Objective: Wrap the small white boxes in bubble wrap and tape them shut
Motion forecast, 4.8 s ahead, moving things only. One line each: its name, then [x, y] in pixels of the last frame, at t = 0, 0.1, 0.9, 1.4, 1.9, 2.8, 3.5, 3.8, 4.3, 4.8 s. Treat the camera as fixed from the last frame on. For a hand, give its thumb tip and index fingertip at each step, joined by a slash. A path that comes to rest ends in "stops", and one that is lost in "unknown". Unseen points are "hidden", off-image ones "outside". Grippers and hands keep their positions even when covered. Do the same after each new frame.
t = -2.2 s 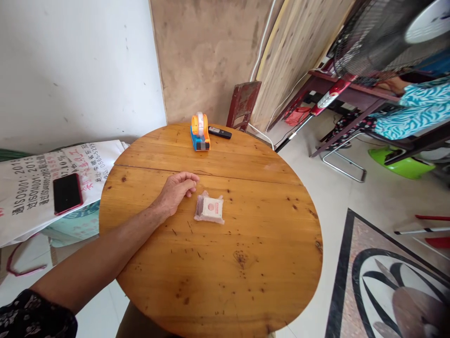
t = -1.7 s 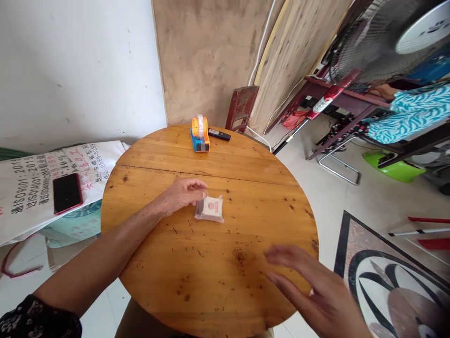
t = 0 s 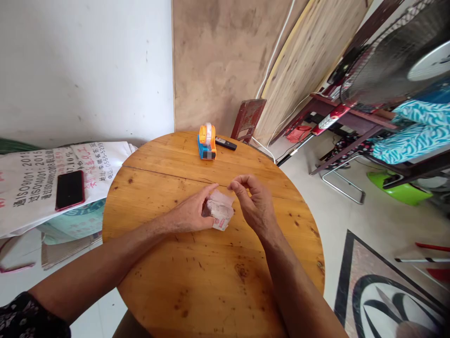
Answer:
small white box with red logo: [219, 213] [220, 212] [226, 222] stops
pinkish bubble wrap sheet: [220, 207] [221, 206] [220, 211] [221, 213] [222, 209] [226, 209] [220, 203] [223, 204] [225, 204] [211, 214]
left hand: [216, 220]/[219, 185] [216, 220]/[218, 183] [216, 210]/[217, 195] [214, 207]/[218, 195] [207, 187]/[202, 184] [216, 211]/[199, 207] [189, 192]/[195, 181] [196, 191]/[202, 179] [201, 228]/[218, 227] [219, 238]/[224, 239]
right hand: [233, 181]/[232, 188] [235, 180]/[234, 186] [248, 176]/[246, 177] [216, 199]/[223, 204] [239, 187]/[238, 190] [230, 191]/[230, 194] [244, 195]/[243, 195] [245, 197]/[243, 189] [243, 196]/[242, 188] [243, 196]/[244, 186]

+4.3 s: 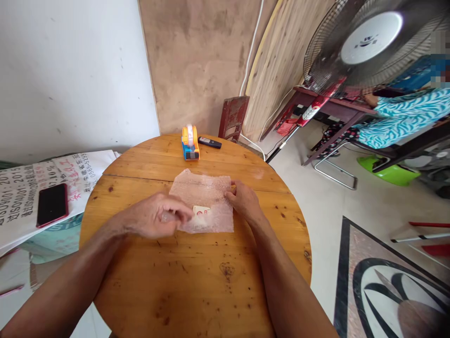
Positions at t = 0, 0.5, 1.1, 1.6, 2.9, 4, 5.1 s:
small white box with red logo: [202, 216] [202, 216] [202, 216] [200, 216] [264, 202] [264, 202] [195, 211]
pinkish bubble wrap sheet: [202, 202] [194, 213] [198, 219] [192, 221] stops
left hand: [179, 228]/[196, 225] [194, 237]/[201, 237] [202, 236]/[196, 183] [201, 236]/[200, 186] [199, 234]/[197, 191] [198, 247]/[205, 210] [184, 204]/[189, 177]
right hand: [229, 193]/[228, 185] [229, 193]/[229, 182] [236, 193]/[237, 188] [202, 220]/[202, 208] [205, 209]/[208, 192] [216, 203]/[212, 192] [199, 222]/[195, 198]

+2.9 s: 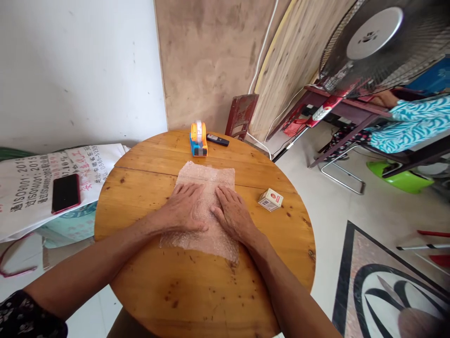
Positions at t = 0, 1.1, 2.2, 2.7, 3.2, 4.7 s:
small white box with red logo: [271, 200] [271, 200] [203, 206] stops
left hand: [205, 228]/[205, 187] [205, 240]/[212, 206] [193, 199]/[197, 173] [186, 199]/[200, 174] [199, 214]/[213, 193] [202, 212]/[213, 197]
right hand: [212, 205]/[215, 189] [223, 199]/[219, 189] [206, 216]/[203, 193] [204, 216]/[202, 198] [221, 193]/[220, 174] [215, 223]/[213, 199]

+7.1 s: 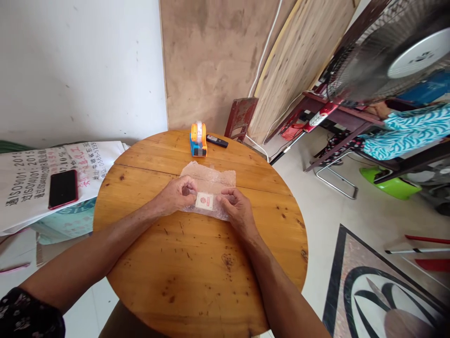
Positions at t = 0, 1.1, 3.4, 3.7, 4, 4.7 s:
small white box with red logo: [205, 201] [199, 199] [207, 200] [209, 201] [209, 201] [216, 208]
pinkish bubble wrap sheet: [207, 191] [207, 189] [217, 193] [218, 193] [214, 194] [218, 200]
left hand: [195, 198]/[195, 193] [193, 195]/[197, 181] [202, 204]/[204, 203] [203, 206]/[205, 205] [204, 206]/[205, 205] [209, 214]/[215, 212]
right hand: [218, 197]/[221, 195] [202, 212]/[198, 202] unknown

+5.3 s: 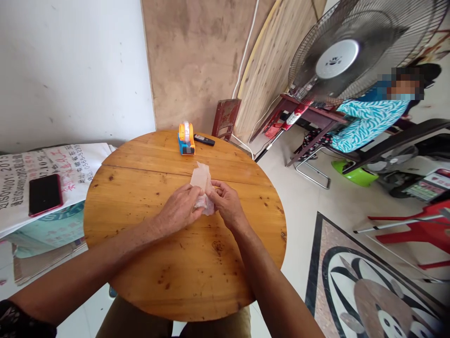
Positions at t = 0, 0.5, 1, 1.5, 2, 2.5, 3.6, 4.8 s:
right hand: [206, 190]/[207, 183] [209, 195]/[206, 185] [210, 201]/[207, 184] [252, 176]/[248, 173] [206, 166]/[208, 165] [205, 170]/[203, 169] [203, 171]/[204, 166] [206, 169]/[206, 160]

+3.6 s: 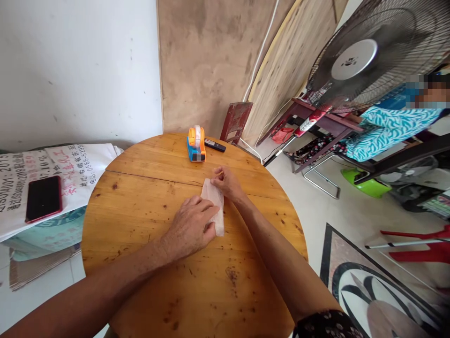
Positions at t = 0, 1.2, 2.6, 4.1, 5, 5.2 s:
pinkish bubble wrap sheet: [214, 207] [217, 208] [210, 223] [207, 221] [210, 226] [209, 227]
left hand: [209, 221]/[218, 217] [208, 219]/[210, 207] [209, 222]/[208, 216] [212, 222]/[214, 211] [212, 222]/[217, 217] [213, 220]/[216, 217]
right hand: [213, 181]/[213, 175] [224, 188]/[223, 175] [221, 210]/[227, 191] [217, 212]/[219, 190] [220, 213]/[217, 205] [219, 216]/[215, 209]

